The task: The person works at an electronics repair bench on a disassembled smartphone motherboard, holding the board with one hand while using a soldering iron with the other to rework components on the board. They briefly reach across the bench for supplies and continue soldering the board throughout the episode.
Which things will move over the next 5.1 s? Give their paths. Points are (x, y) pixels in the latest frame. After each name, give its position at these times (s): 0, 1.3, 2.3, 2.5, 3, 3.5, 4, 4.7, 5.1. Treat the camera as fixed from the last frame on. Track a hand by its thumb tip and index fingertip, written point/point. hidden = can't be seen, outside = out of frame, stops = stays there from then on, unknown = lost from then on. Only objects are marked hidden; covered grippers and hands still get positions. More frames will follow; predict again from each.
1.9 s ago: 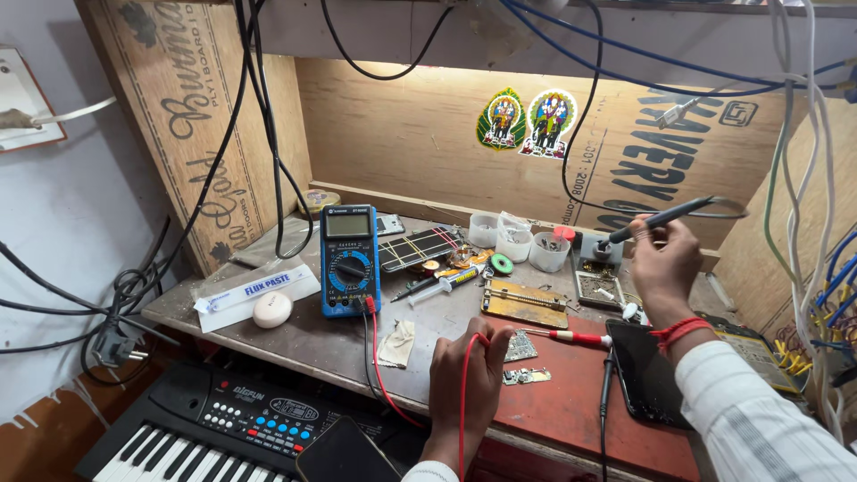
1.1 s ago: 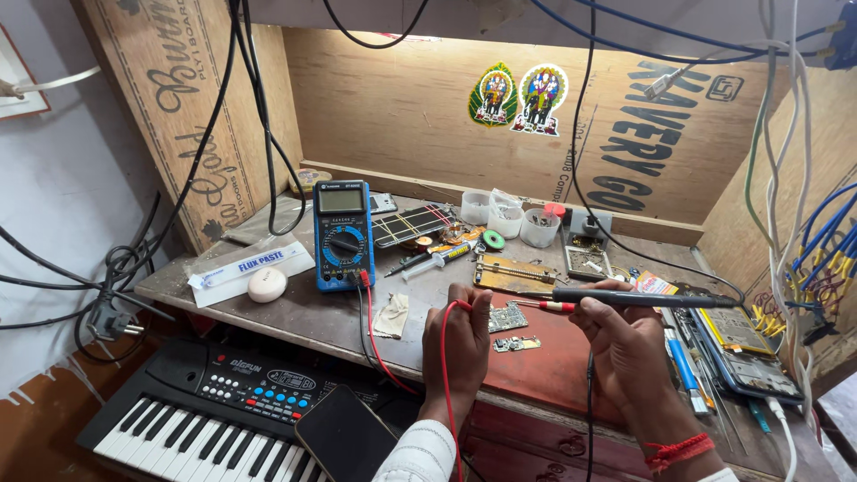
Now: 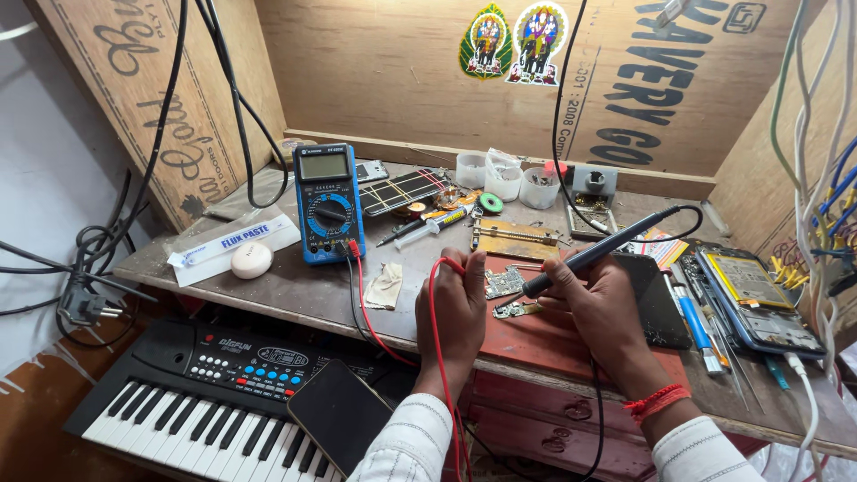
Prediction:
grey-blue soldering iron: (592, 252) (596, 247) (605, 249) (606, 250) (617, 253) (602, 255) stops
left hand: (482, 254)/(468, 271) (491, 249)/(475, 266) stops
right hand: (552, 263)/(552, 270) (557, 258)/(563, 260) (564, 261)/(569, 262) (565, 261)/(569, 262) (576, 254)/(575, 258) (563, 262)/(561, 266) stops

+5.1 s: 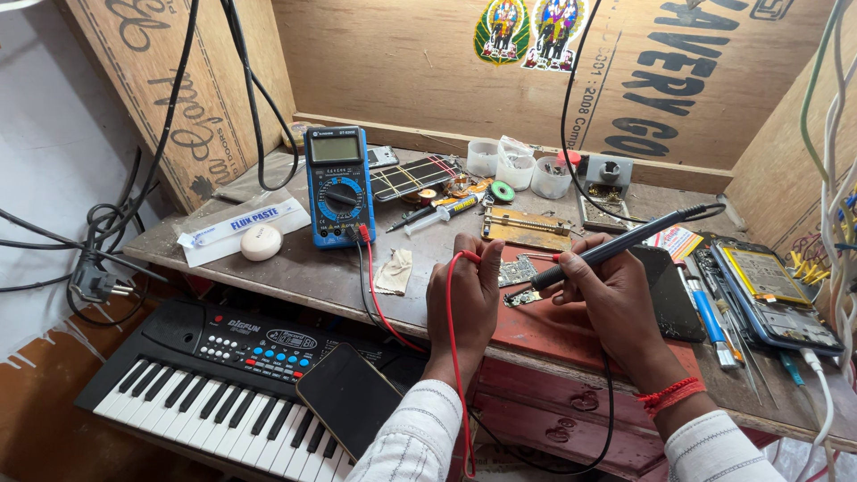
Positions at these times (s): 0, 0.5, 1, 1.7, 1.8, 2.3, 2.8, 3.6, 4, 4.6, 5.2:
grey-blue soldering iron: (605, 249) (608, 249) (608, 251) (620, 250) (620, 251) (635, 262) (653, 264) (598, 273) (588, 274) (592, 275) (595, 274)
red multimeter probe with lead: (467, 256) (469, 257) (470, 257) (473, 261) (474, 261) (499, 272) (584, 306) (564, 287) (576, 284) stops
left hand: (501, 242)/(483, 259) (501, 243)/(483, 259) (502, 244)/(484, 260) (502, 245)/(486, 263) (502, 247)/(487, 264) (515, 256)/(505, 254) (548, 318)/(582, 271) (533, 305)/(555, 253) (528, 300)/(541, 251) (524, 294)/(533, 252) (519, 292)/(530, 262)
right hand: (567, 257)/(567, 256) (568, 256)/(568, 255) (569, 256)/(568, 256) (582, 247)/(571, 246) (579, 246)/(568, 244) (595, 246)/(590, 230) (610, 242)/(610, 231) (564, 277)/(587, 233) (556, 277)/(573, 232) (565, 276)/(582, 233) (563, 255)/(569, 234)

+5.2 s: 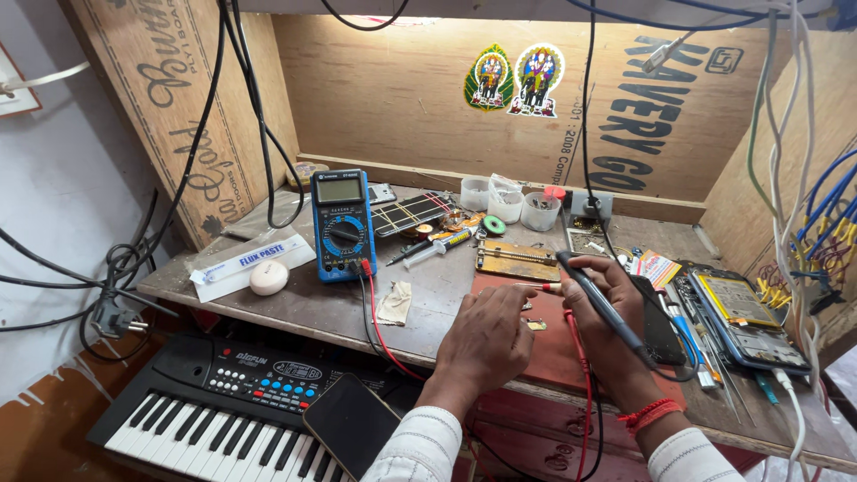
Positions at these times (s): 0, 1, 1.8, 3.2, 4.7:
grey-blue soldering iron: (600, 304) (613, 264) (610, 263) (610, 276) (613, 286)
black panel wrapped in rubber bands: (408, 213) (408, 213) (408, 213) (408, 213) (530, 198)
left hand: (520, 325)/(531, 293) (530, 330)/(507, 271) (527, 327)/(507, 274) (413, 253)/(412, 223) (497, 222)/(503, 209)
right hand: (564, 285)/(570, 263) (578, 278)/(570, 284) (571, 278)/(565, 284) (571, 290)/(566, 300) (574, 298)/(568, 308)

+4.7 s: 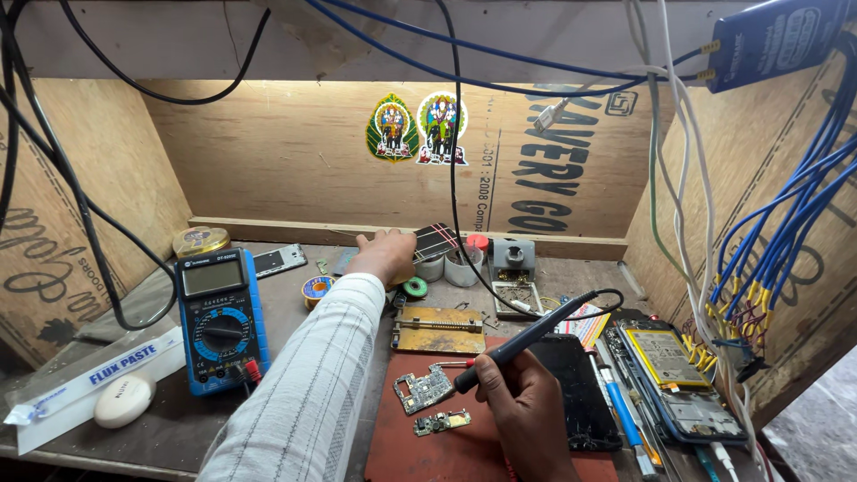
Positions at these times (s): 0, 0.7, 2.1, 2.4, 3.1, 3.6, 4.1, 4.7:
grey-blue soldering iron: (525, 339) (525, 336) (535, 318) (537, 318) (534, 332) (512, 386) (513, 376) (508, 378)
orange solder wire spool: (317, 291) (334, 297) (384, 352) (375, 356) (395, 362) (441, 371) (436, 374) (432, 382)
left hand: (401, 269)/(409, 251) (316, 312)/(344, 274) (382, 339)/(382, 330) (372, 344)/(371, 334) (374, 339)/(405, 354) (440, 355)/(447, 367) (457, 368)/(445, 360) (431, 371)/(441, 362)
right hand: (482, 358)/(480, 369) (483, 354)/(481, 361) (496, 334)/(491, 338) (496, 334)/(492, 335) (495, 340)/(491, 328) (468, 373)/(473, 342) (472, 369)/(480, 337) (472, 365)/(478, 338)

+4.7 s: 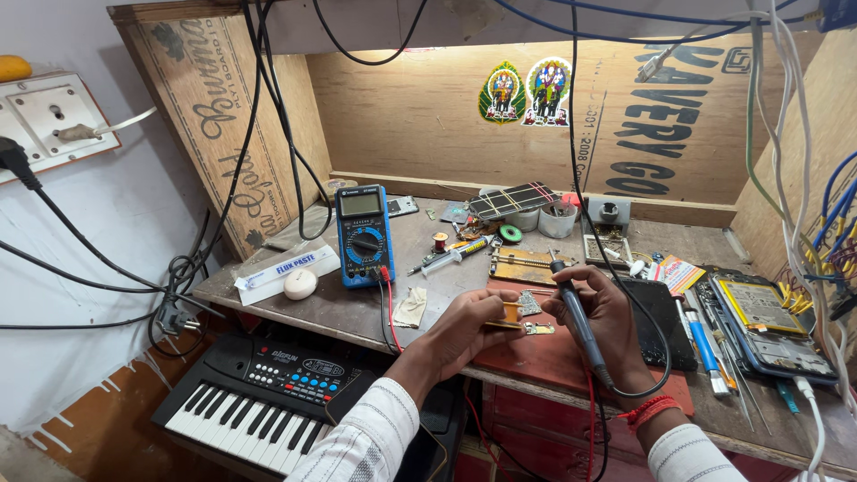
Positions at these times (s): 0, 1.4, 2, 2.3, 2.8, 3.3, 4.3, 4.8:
grey-blue soldering iron: (578, 319) (573, 324) (577, 323) (575, 321) (608, 268) (619, 275) (612, 285) (615, 282)
orange solder wire spool: (505, 313) (512, 311) (514, 306) (506, 308) (479, 300) (491, 310) (496, 311) (498, 311)
left hand: (505, 299)/(515, 299) (510, 300)/(522, 300) (521, 300)/(523, 295) (513, 304)/(517, 298) (498, 303)/(490, 300) (504, 331)/(498, 295) (509, 332)/(501, 299) (510, 331)/(504, 301)
right hand: (544, 302)/(553, 280) (546, 306)/(551, 285) (548, 304)/(553, 283) (549, 303)/(554, 281) (571, 283)/(562, 299) (569, 290)/(566, 291) (565, 305)/(564, 302) (565, 303)/(565, 301)

